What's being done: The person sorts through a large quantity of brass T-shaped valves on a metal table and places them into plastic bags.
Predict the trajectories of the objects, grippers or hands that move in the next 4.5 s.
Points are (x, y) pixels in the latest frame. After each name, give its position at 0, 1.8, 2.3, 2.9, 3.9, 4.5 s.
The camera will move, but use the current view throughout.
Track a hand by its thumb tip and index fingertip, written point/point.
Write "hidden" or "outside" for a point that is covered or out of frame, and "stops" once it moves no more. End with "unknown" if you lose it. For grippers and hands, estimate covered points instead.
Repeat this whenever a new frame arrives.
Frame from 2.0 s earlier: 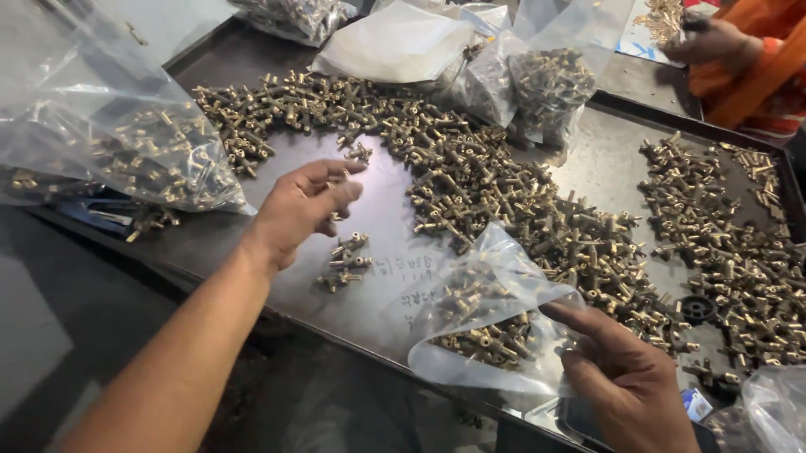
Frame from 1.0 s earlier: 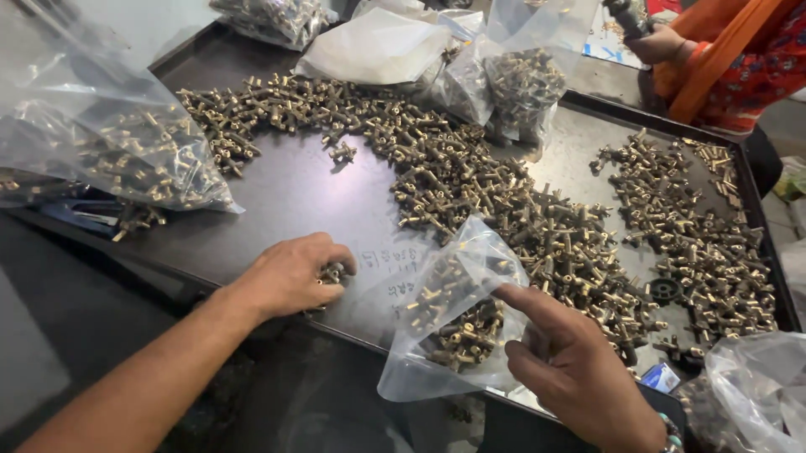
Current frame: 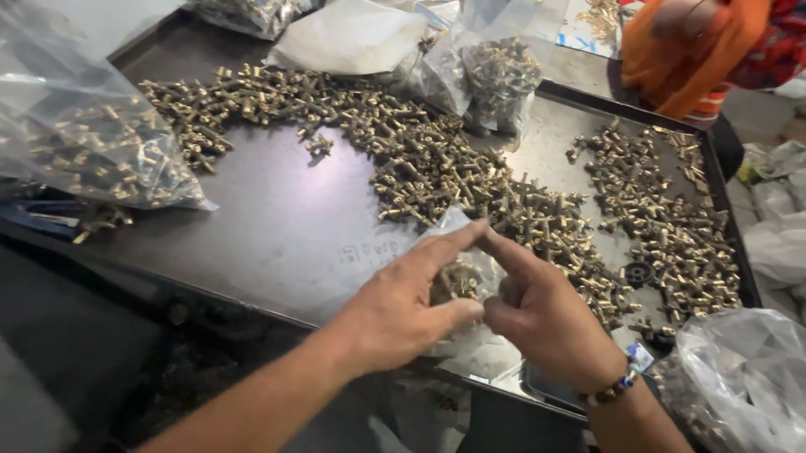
clear plastic bag filled with brass valves: (458, 279) hidden (435, 280) (432, 279) (436, 282) (427, 277)
handful of brass valves: hidden (309, 187) (315, 248) (318, 247) (324, 230) (347, 239)
left hand: (472, 309)/(481, 234) (324, 206)/(329, 156) (282, 215)/(277, 172) (298, 246)/(310, 204) (325, 216)/(324, 203) (355, 254)/(341, 235)

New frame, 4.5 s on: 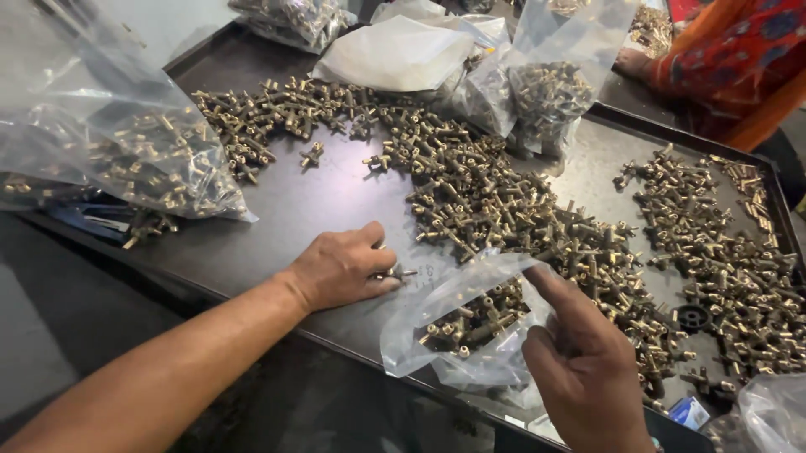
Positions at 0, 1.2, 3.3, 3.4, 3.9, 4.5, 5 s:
clear plastic bag filled with brass valves: (472, 321) (486, 291) (177, 207) stops
clear plastic bag: hidden hidden hidden hidden (362, 59) (490, 258) (573, 316)
folded stack of empty plastic bags: (394, 58) (394, 58) (358, 66) (357, 65) (375, 53) (367, 79) (367, 79)
left hand: (393, 287)/(379, 265) (450, 268)/(439, 260) (352, 89)/(347, 85) (346, 85)/(348, 86) (376, 97)/(372, 90) (486, 235)/(483, 232) (564, 319)/(568, 302)
right hand: (532, 337)/(536, 274) (528, 241)/(524, 177) (363, 337)/(362, 317) (365, 337)/(365, 317) (369, 333)/(367, 306) (480, 305)/(484, 289) (605, 305)/(586, 315)

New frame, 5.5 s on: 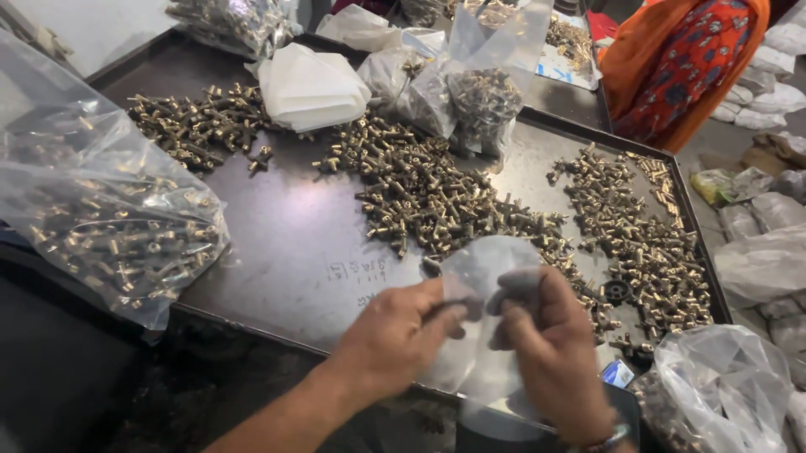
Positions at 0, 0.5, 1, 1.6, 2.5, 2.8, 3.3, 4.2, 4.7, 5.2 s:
clear plastic bag: (489, 321) (475, 331) (469, 317) (645, 270) (546, 390) (549, 352) (528, 334) (508, 340) (629, 265) (552, 347)
handful of brass valves: hidden hidden hidden hidden hidden hidden hidden hidden (406, 221) (361, 302)
left hand: (467, 318)/(469, 297) (438, 279)/(436, 285) (431, 275)/(418, 277) (601, 381)/(586, 303) (472, 340)/(470, 336) (470, 302)/(463, 306) (449, 288)/(434, 304) (451, 285)/(430, 294) (435, 241)/(418, 213) (354, 267)/(356, 230)
right hand: (511, 303)/(512, 286) (489, 286)/(514, 254) (516, 337)/(507, 332) (670, 285)/(687, 324) (490, 341)/(495, 329) (462, 342)/(487, 326) (509, 328)/(509, 319) (486, 340)/(484, 343) (539, 297)/(546, 274) (492, 334)/(494, 322)

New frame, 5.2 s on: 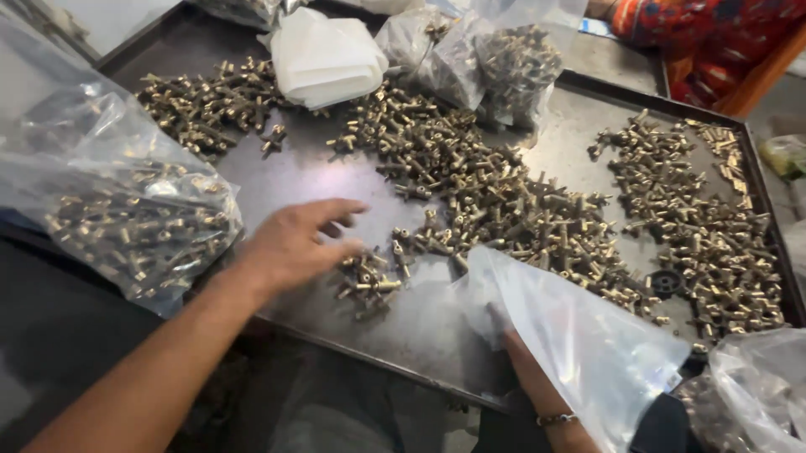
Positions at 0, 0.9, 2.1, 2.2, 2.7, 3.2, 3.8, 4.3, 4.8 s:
clear plastic bag: (579, 340) (599, 281) (528, 320) (525, 314) (472, 276) (491, 271) (518, 271) (519, 280) (515, 279)
handful of brass valves: (369, 282) (369, 282) (368, 307) (374, 307) (369, 272) (449, 303) hidden hidden hidden
handful of brass valves: hidden hidden hidden hidden hidden hidden (422, 236) (351, 271) (339, 271)
left hand: (360, 253)/(364, 213) (323, 280)/(330, 251) (385, 338)/(381, 273) (389, 336)/(386, 291) (411, 287)/(402, 269) (425, 324)/(443, 297) (437, 253)/(444, 217) (325, 222)/(328, 200) (298, 288)/(300, 254)
right hand: (513, 323)/(515, 310) (525, 327)/(535, 280) (501, 349)/(519, 349) (500, 349)/(519, 319) (434, 346)/(463, 260) (478, 329)/(493, 267) (545, 303)/(586, 231) (551, 322)/(583, 261) (548, 326)/(579, 262)

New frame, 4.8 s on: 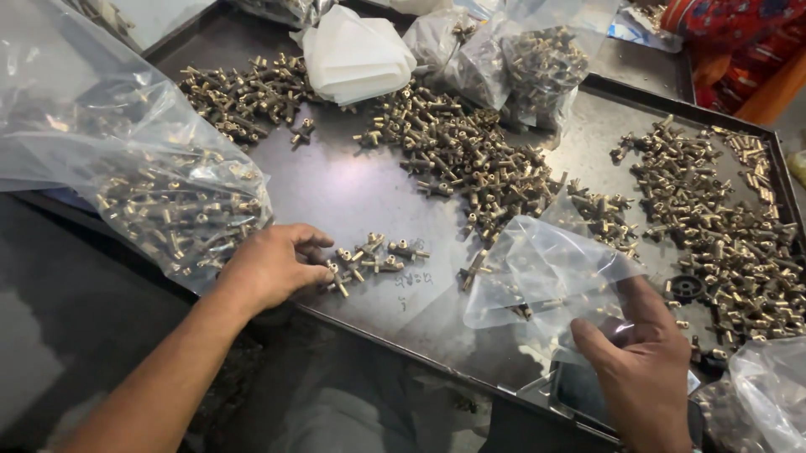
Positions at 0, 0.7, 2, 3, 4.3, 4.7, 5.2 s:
clear plastic bag: (542, 277) (526, 269) (569, 259) (526, 277) (518, 278) (522, 278) (519, 271)
handful of brass valves: (365, 262) (419, 261) hidden hidden hidden hidden hidden
handful of brass valves: hidden hidden hidden (387, 248) (391, 271) (408, 283) (385, 278)
left hand: (325, 276)/(327, 244) (423, 282)/(414, 257) (529, 245)/(526, 232) (367, 233)/(380, 195) (372, 322)/(410, 237) (414, 318)/(428, 267) (399, 293)/(398, 268)
right hand: (574, 324)/(608, 262) (553, 314)/(589, 245) (587, 288)/(601, 215) (514, 344)/(562, 286) (513, 341)/(560, 286) (520, 341)/(567, 280) (518, 321)/(547, 251)

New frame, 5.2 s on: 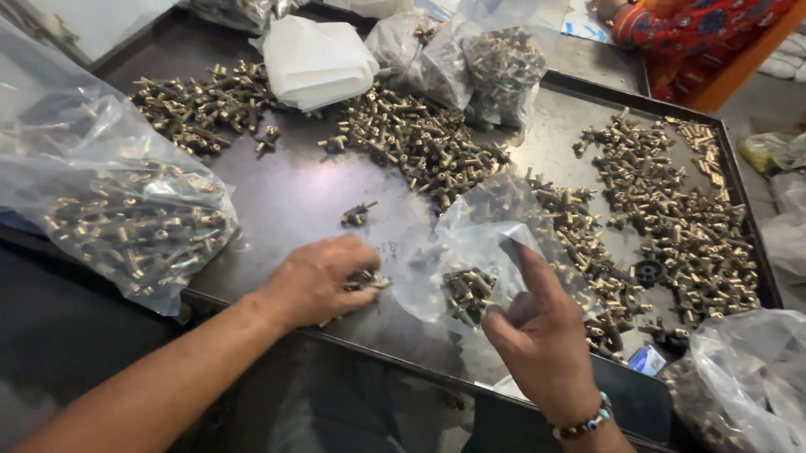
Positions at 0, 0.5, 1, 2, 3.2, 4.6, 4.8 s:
clear plastic bag: (491, 264) (486, 266) (478, 265) (481, 268) (489, 267) (520, 250) (496, 260)
handful of brass valves: (361, 281) (319, 279) (332, 277) (319, 247) (385, 291) hidden hidden
left hand: (376, 295)/(374, 270) (326, 290)/(331, 251) (345, 313)/(355, 245) (336, 233)/(331, 234) (396, 313)/(393, 287) (472, 285)/(469, 266) (428, 179)/(424, 167)
right hand: (493, 314)/(517, 243) (493, 312)/(522, 244) (485, 310)/(511, 242) (485, 312)/(511, 236) (501, 309)/(521, 235) (550, 269)/(568, 195) (531, 294)/(563, 234)

